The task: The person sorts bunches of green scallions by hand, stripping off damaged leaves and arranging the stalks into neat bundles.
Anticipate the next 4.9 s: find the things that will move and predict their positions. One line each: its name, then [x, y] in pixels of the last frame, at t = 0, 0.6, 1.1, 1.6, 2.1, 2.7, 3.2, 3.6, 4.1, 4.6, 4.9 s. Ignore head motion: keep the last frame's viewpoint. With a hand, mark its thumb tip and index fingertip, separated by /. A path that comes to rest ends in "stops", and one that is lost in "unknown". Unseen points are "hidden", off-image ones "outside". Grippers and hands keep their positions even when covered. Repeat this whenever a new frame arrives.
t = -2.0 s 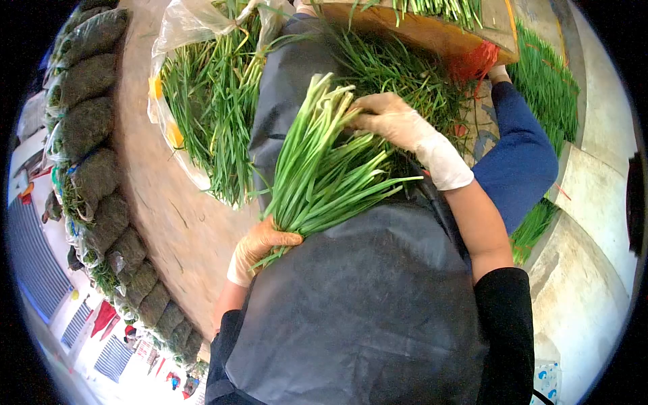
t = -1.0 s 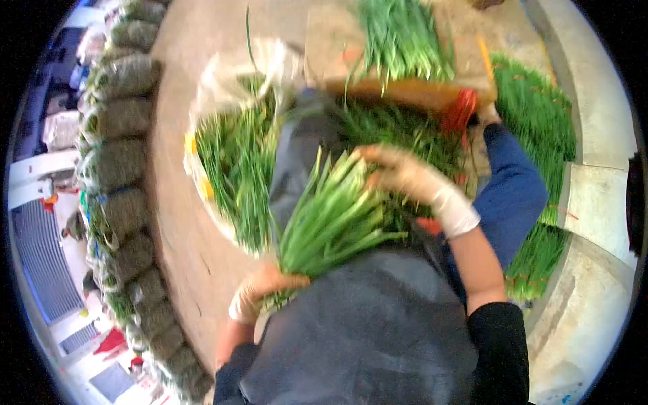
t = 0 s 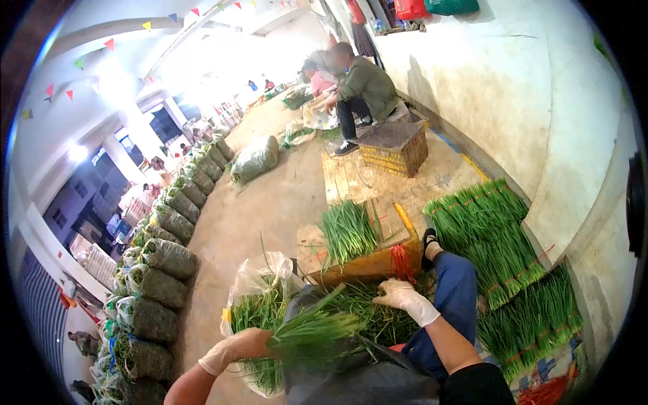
bunch of green scallions: [309, 336] [353, 304] [347, 266] [367, 194] [386, 200] [310, 262] [276, 278] [261, 276] [253, 273] [265, 273] [269, 269]
left hand: [282, 355]/[278, 344] [334, 273]/[352, 251] [332, 276]/[355, 275] [388, 230]/[381, 212] [394, 220]/[390, 207] [301, 243]/[312, 244] [263, 262]/[270, 260] [242, 265]/[249, 261] [247, 265]/[250, 264] [240, 270]/[245, 263] [241, 275]/[247, 265]
right hand: [373, 303]/[383, 288] [326, 293]/[322, 272] [334, 243]/[346, 241] [361, 223]/[372, 205] [377, 205]/[382, 198] [339, 256]/[349, 245] [337, 290]/[339, 286] [307, 315]/[313, 310] [283, 286]/[278, 275] [304, 278]/[316, 256] [271, 290]/[280, 273]

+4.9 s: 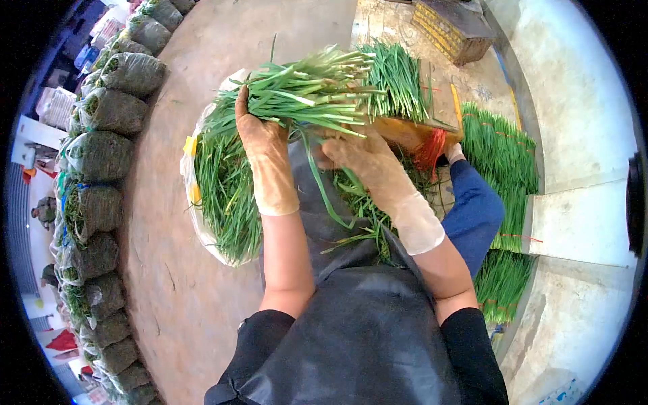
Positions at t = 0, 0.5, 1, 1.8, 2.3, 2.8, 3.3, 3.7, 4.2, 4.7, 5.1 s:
bunch of green scallions: [289, 93] [307, 104] [311, 117] [287, 121] [293, 129] [275, 143] [294, 154] [282, 144] [263, 134] [262, 133] [275, 121]
left hand: [239, 94]/[253, 79] [260, 98]/[274, 83] [273, 97]/[287, 88] [241, 107]/[254, 92] [245, 104]/[259, 93] [220, 113]/[227, 104] [245, 120]/[253, 111] [236, 110]/[246, 106] [218, 113]/[229, 109] [213, 120]/[222, 112] [227, 109]/[242, 95]
right hand: [322, 147]/[328, 110] [341, 132]/[354, 109] [360, 159]/[367, 131] [420, 175]/[425, 167] [382, 163]/[381, 172] [420, 151]/[422, 155] [364, 152]/[354, 137] [379, 163]/[375, 143] [401, 183]/[404, 181] [337, 160]/[332, 167] [333, 128]/[320, 120]

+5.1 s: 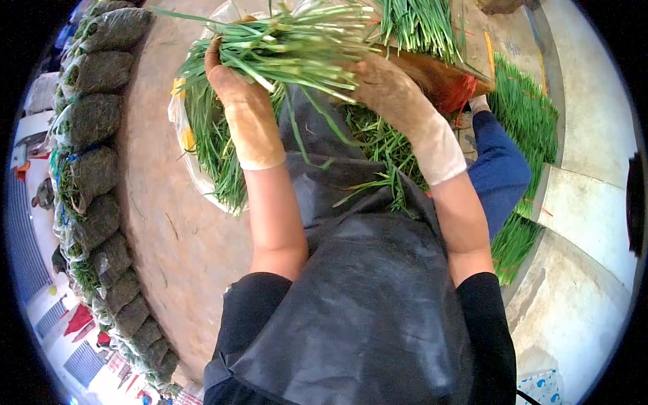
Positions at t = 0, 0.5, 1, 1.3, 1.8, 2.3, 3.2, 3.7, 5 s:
bunch of green scallions: [278, 51] [265, 52] [278, 46] [291, 40] [339, 67] [303, 47] [345, 86] [338, 135] [324, 120]
left hand: [214, 41]/[234, 22] [211, 42]/[220, 33] [239, 28]/[246, 20] [254, 24]/[265, 18] [272, 106]/[268, 103] [403, 101]/[407, 71] [381, 177]/[382, 161] [323, 214]/[333, 210] [335, 178]/[350, 177]
right hand: [362, 61]/[342, 49] [429, 103]/[440, 75] [359, 78]/[332, 2] [373, 44]/outside [434, 63]/[434, 56] [402, 86]/[408, 70] [382, 127]/[361, 114] [510, 87]/[511, 76] [424, 172]/[432, 160]

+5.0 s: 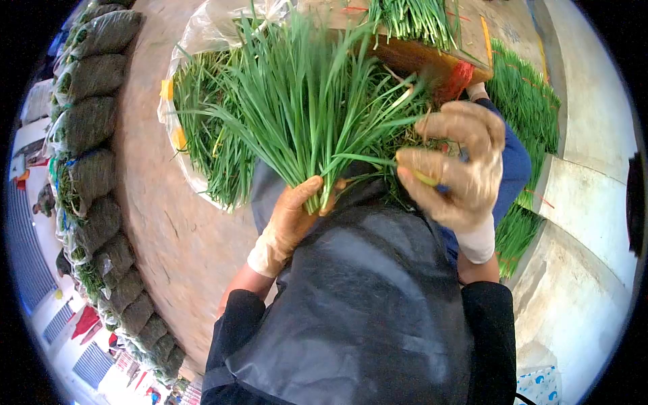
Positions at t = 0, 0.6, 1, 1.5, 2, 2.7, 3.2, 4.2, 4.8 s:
bunch of green scallions: [304, 116] [290, 111] [293, 100] [293, 96] [275, 89] [298, 124] [297, 130] [293, 120] [292, 121]
left hand: [316, 177]/[335, 174] [321, 172]/[329, 157] [318, 161]/[334, 149] [336, 164]/[338, 144] [304, 145]/[318, 144] [296, 233]/[313, 197] [304, 244]/[319, 198] [299, 219]/[310, 196] [306, 227]/[314, 207]
right hand: [405, 172]/[412, 160] [387, 195]/[383, 185] [340, 168]/[342, 149] [341, 132]/[349, 128] [385, 202]/[385, 198] [481, 98]/[490, 84] [368, 171]/[377, 146] [453, 129]/[460, 111] [383, 181]/[393, 160]

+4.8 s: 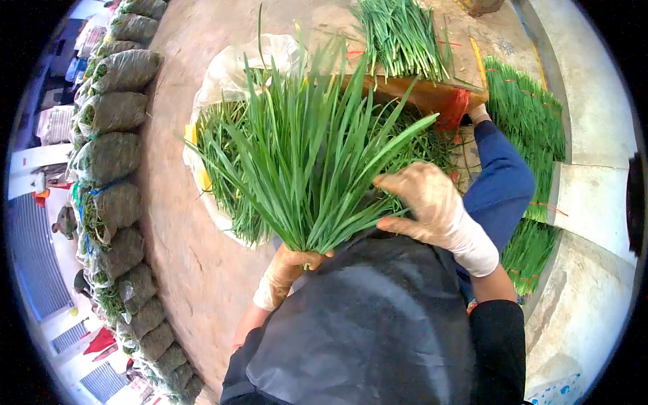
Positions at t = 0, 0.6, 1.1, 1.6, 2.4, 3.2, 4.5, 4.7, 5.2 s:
bunch of green scallions: [304, 167] [317, 189] [314, 194] [314, 191] [316, 189] [321, 194] [316, 197] stops
left hand: [320, 260]/[327, 242] [313, 275]/[320, 256] [314, 275]/[322, 255] [314, 276]/[321, 259] [306, 274]/[316, 251] [308, 277]/[318, 254] [293, 280]/[304, 253] [293, 280]/[305, 258] [293, 281]/[308, 249]
right hand: [381, 215]/[389, 196] [450, 166]/[453, 136] [366, 194]/[364, 185] [357, 190]/[350, 173] [436, 164]/[435, 145] [407, 168]/[410, 153] [410, 162]/[411, 148] [381, 164]/[386, 146] [375, 170]/[374, 148]

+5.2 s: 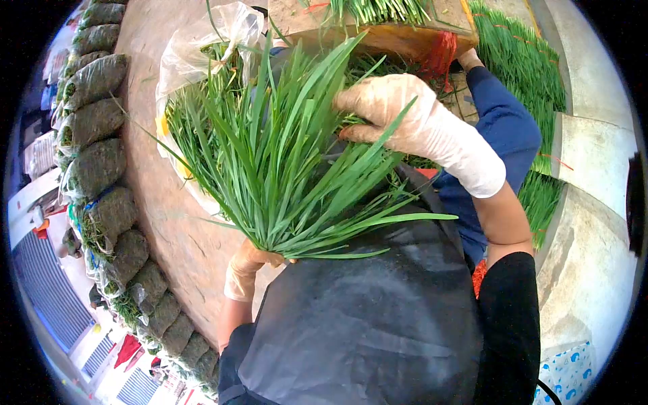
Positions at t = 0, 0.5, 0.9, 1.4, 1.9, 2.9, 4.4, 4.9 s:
bunch of green scallions: [289, 167] [284, 164] [283, 164] [274, 161] [267, 158] [275, 109] [285, 122] [295, 119]
left hand: [280, 262]/[292, 225] [274, 258]/[288, 226] [278, 258]/[285, 224] [272, 260]/[279, 212] [269, 252]/[278, 213] [288, 151]/[327, 119] [264, 161]/[335, 79] [281, 158]/[341, 79]
right hand: [348, 130]/[345, 104] [417, 150]/[405, 96] [427, 179]/[419, 179] [382, 144]/[379, 117] [395, 107]/[386, 71] [323, 182]/[305, 191] [367, 144]/[374, 120] [358, 154]/[365, 139]

